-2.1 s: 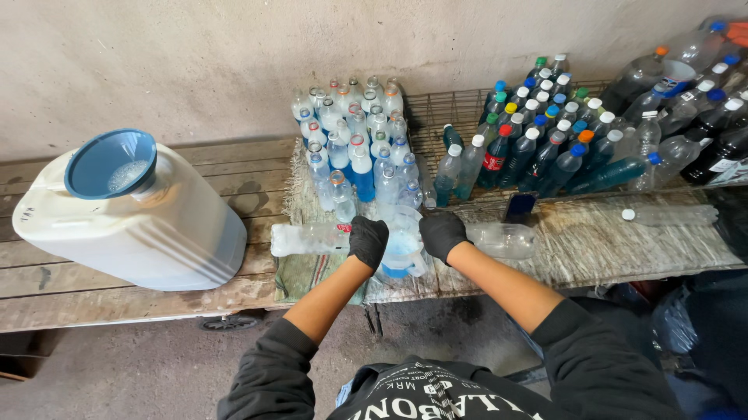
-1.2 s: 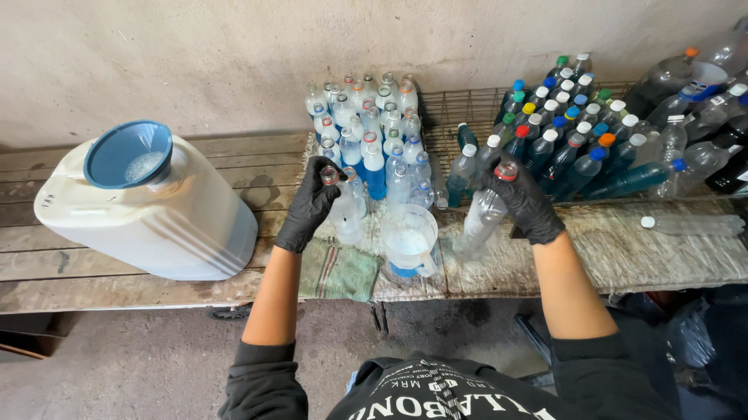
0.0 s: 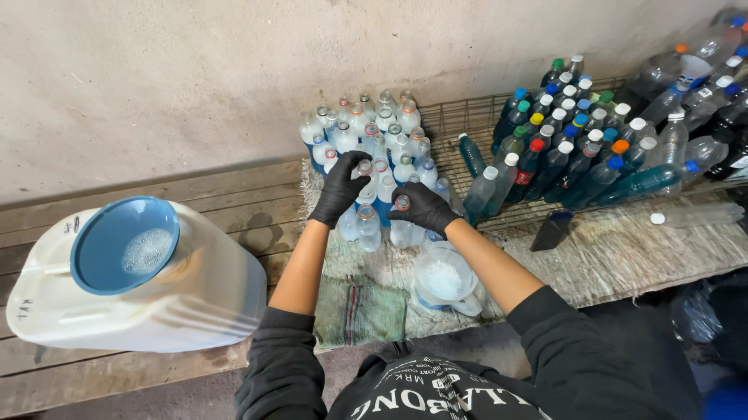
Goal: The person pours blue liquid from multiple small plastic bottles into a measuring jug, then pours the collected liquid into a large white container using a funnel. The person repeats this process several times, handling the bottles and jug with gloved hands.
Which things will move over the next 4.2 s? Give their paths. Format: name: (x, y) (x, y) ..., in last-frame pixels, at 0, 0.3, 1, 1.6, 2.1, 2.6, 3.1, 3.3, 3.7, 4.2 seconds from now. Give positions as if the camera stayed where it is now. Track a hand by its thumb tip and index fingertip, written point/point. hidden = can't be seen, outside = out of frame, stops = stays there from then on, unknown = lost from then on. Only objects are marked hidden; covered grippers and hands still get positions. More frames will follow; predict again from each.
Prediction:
clear plastic bottle with pale neck: hidden hidden hidden (348, 177) (347, 172) (350, 144) (357, 194) (368, 226) (376, 273) (384, 291)
clear plastic bottle with white neck ring: hidden hidden hidden (392, 188) (391, 186) (394, 160) (468, 191) (499, 217) (510, 255) (508, 273)
left hand: (367, 180)/(367, 158) (367, 189)/(373, 169) (362, 182)/(361, 168) (360, 176)/(358, 161) (362, 170)/(358, 158) (353, 121)/(338, 109) (333, 133)/(331, 125) (366, 165)/(356, 163) (390, 231)/(378, 226) (421, 266)/(411, 262)
right hand: (388, 217)/(394, 201) (390, 222)/(389, 205) (392, 211)/(391, 195) (386, 194)/(389, 176) (386, 191)/(392, 179) (396, 142)/(407, 134) (491, 132)/(498, 124) (489, 168)/(509, 162) (488, 220)/(499, 216) (472, 264)/(477, 259)

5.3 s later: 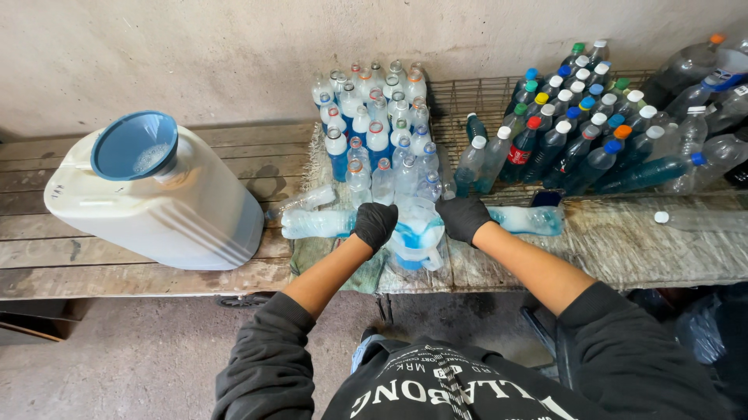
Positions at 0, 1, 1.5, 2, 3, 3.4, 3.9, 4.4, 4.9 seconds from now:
clear plastic bottle with pale neck: (327, 223) (326, 221) (326, 223) (327, 221) (330, 225) (329, 240) (339, 226) (336, 144) (342, 102)
clear plastic bottle with white neck ring: (514, 219) (514, 215) (514, 214) (511, 208) (513, 211) (479, 224) (493, 216) (421, 142) (385, 128)
left hand: (389, 219)/(388, 222) (388, 218)/(387, 220) (388, 221)/(388, 220) (388, 222)/(387, 218) (389, 224)/(389, 218) (386, 228)/(389, 223) (368, 197)/(355, 183) (350, 123)/(333, 111) (354, 85)/(344, 71)
right hand: (446, 219)/(443, 210) (444, 220)/(447, 214) (441, 218)/(443, 209) (441, 209)/(442, 214) (444, 209)/(445, 217) (445, 229)/(442, 213) (475, 189)/(479, 184) (438, 111)/(447, 103) (381, 113)/(391, 98)

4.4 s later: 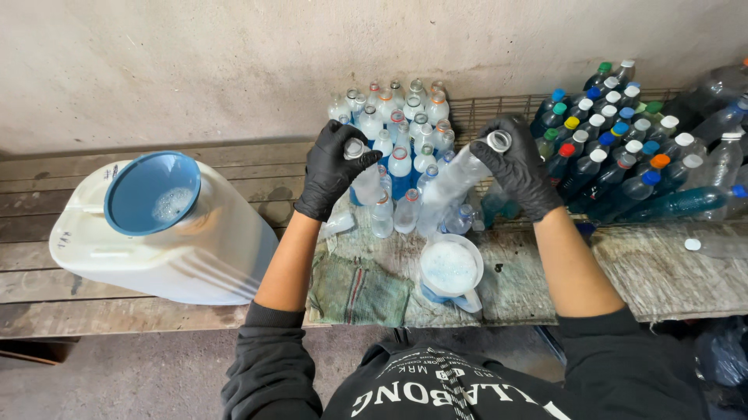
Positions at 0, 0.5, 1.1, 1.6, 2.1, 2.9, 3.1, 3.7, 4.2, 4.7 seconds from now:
clear plastic bottle with pale neck: (366, 178) (370, 133) (376, 146) (378, 156) (382, 163) hidden hidden hidden hidden hidden
clear plastic bottle with white neck ring: (456, 177) (413, 157) (407, 176) (405, 184) (405, 190) hidden hidden hidden hidden hidden
small clear bottle with blue neck ring: (335, 224) (335, 224) (335, 224) (335, 224) (335, 224) (327, 232) (324, 234) (338, 211) (359, 202) (361, 198)
left hand: (381, 156)/(363, 144) (384, 115)/(373, 101) (386, 133)/(381, 119) (384, 148)/(382, 131) (382, 156)/(386, 140) (307, 239)/(305, 226) (305, 245)/(305, 231) (335, 218)/(323, 206) (369, 195)/(365, 178) (360, 189)/(362, 165)
right hand: (476, 146)/(485, 137) (409, 142)/(419, 126) (397, 162)/(408, 148) (400, 180)/(403, 163) (404, 185)/(405, 175) (333, 216)/(332, 207) (328, 229)/(328, 220) (342, 239)/(343, 223) (370, 225)/(373, 208) (376, 225)/(380, 211)

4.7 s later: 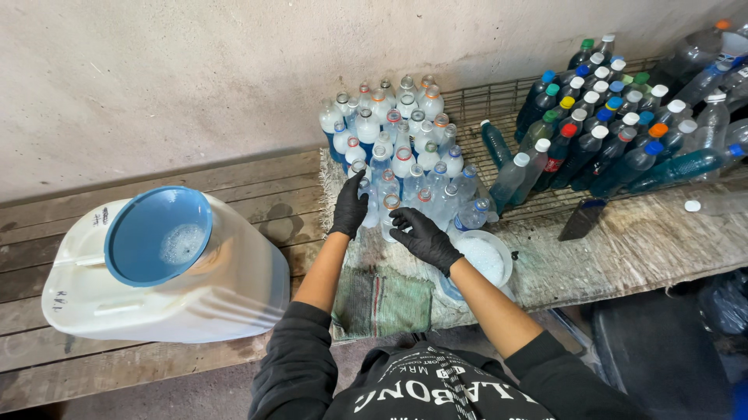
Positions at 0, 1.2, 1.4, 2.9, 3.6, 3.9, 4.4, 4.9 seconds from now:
translucent measuring jug: (478, 265) (478, 265) (478, 267) (431, 305) (287, 295) (246, 275) (231, 238) (228, 236)
left hand: (366, 196)/(364, 171) (441, 240)/(435, 223) (443, 242)/(445, 228) (378, 296)/(376, 282) (172, 320)/(112, 303) (162, 271)/(100, 243) (136, 246)/(117, 219) (135, 241)/(126, 215)
right hand: (392, 232)/(393, 217) (513, 256)/(520, 245) (498, 280)/(503, 274) (471, 303)/(461, 294) (360, 241)/(366, 240) (319, 200)/(334, 203) (288, 171)/(305, 172) (289, 171)/(297, 172)

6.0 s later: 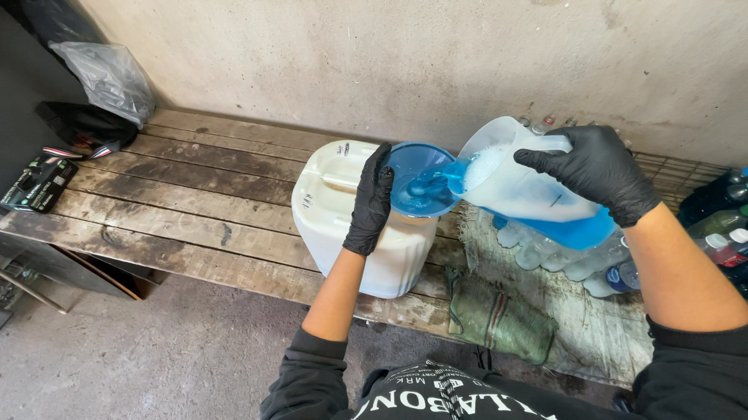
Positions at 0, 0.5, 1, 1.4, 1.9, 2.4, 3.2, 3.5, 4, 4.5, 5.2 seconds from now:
translucent measuring jug: (529, 184) (535, 177) (533, 174) (533, 171) (533, 167) (532, 165) (533, 163) (533, 161) (533, 156) (535, 154) (537, 149)
right hand: (529, 159)/(543, 146) (528, 158)/(545, 143) (524, 156)/(541, 143) (521, 155)/(537, 145) (520, 154)/(538, 145) (517, 156)/(537, 146) (519, 156)/(536, 147) (517, 158)/(534, 149) (511, 162)/(529, 146) (510, 164)/(529, 146) (505, 172)/(522, 150)

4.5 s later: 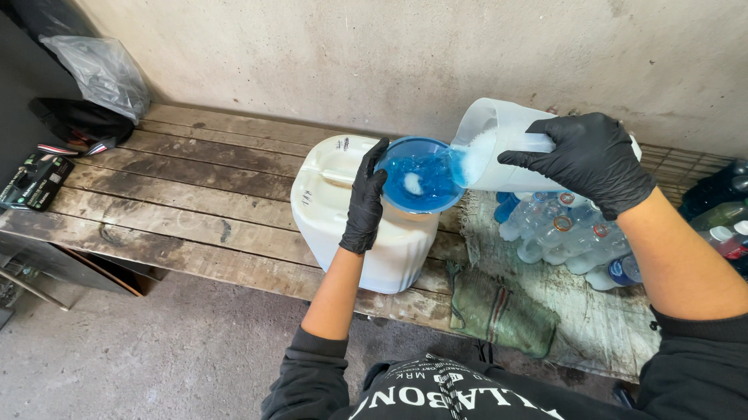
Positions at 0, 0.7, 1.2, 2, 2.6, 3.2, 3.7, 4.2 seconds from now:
translucent measuring jug: (538, 148) (540, 144) (543, 138) (542, 118) (532, 98) (538, 112) (551, 116) (533, 99)
right hand: (512, 159)/(532, 140) (507, 167)/(525, 144) (501, 165)/(518, 146) (491, 168)/(514, 158) (500, 160)/(516, 158) (503, 170)/(525, 171) (509, 172)/(530, 174) (512, 160)/(516, 178)

